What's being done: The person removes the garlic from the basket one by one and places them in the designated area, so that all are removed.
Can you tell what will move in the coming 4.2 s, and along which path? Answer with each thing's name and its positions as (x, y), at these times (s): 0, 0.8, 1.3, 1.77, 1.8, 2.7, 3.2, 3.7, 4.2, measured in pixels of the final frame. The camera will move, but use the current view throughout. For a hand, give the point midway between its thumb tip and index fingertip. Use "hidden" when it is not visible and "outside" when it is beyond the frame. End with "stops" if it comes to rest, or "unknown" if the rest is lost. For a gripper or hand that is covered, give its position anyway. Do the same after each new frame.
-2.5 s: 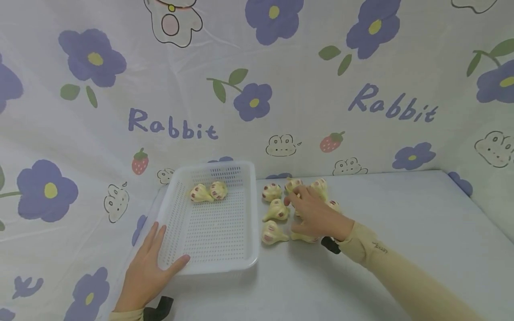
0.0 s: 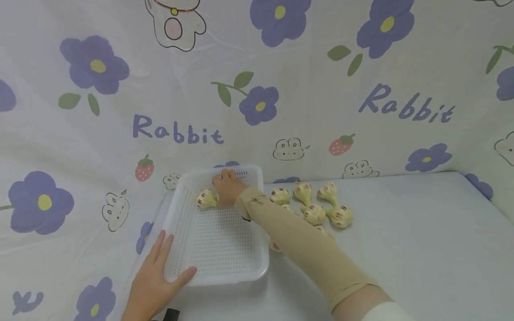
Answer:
garlic bulb with purple streaks: hidden hidden hidden hidden hidden hidden hidden (229, 202) (256, 209)
right hand: (225, 190) (226, 198) (227, 200) (227, 200) (227, 200) (213, 195) (219, 200) (239, 203) (263, 208)

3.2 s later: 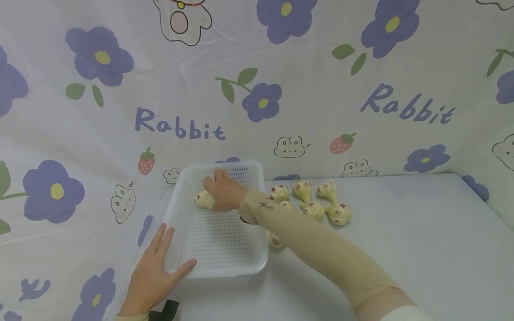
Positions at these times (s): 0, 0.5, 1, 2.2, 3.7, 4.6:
garlic bulb with purple streaks: hidden (230, 197) (256, 205) (336, 223) (340, 238) (344, 236)
right hand: (220, 195) (240, 198) (264, 204) (331, 219) (335, 230) (337, 218)

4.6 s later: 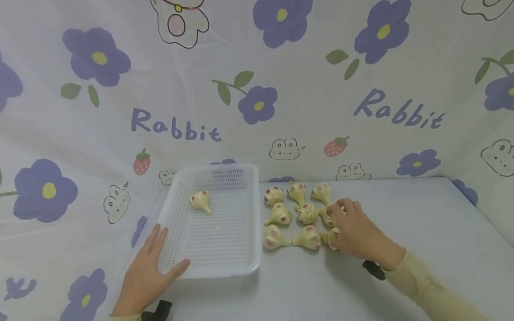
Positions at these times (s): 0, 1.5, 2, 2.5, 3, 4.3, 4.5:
right hand: (329, 219) (248, 200) (225, 196) (209, 194) (205, 194) (206, 202) (206, 201)

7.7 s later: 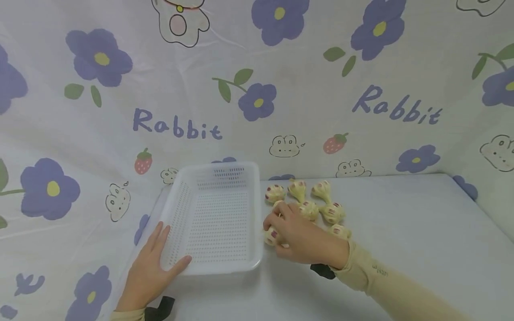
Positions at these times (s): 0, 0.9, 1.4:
garlic bulb with purple streaks: (272, 236) (270, 267) (270, 267)
right hand: (274, 230) (272, 257) (273, 257)

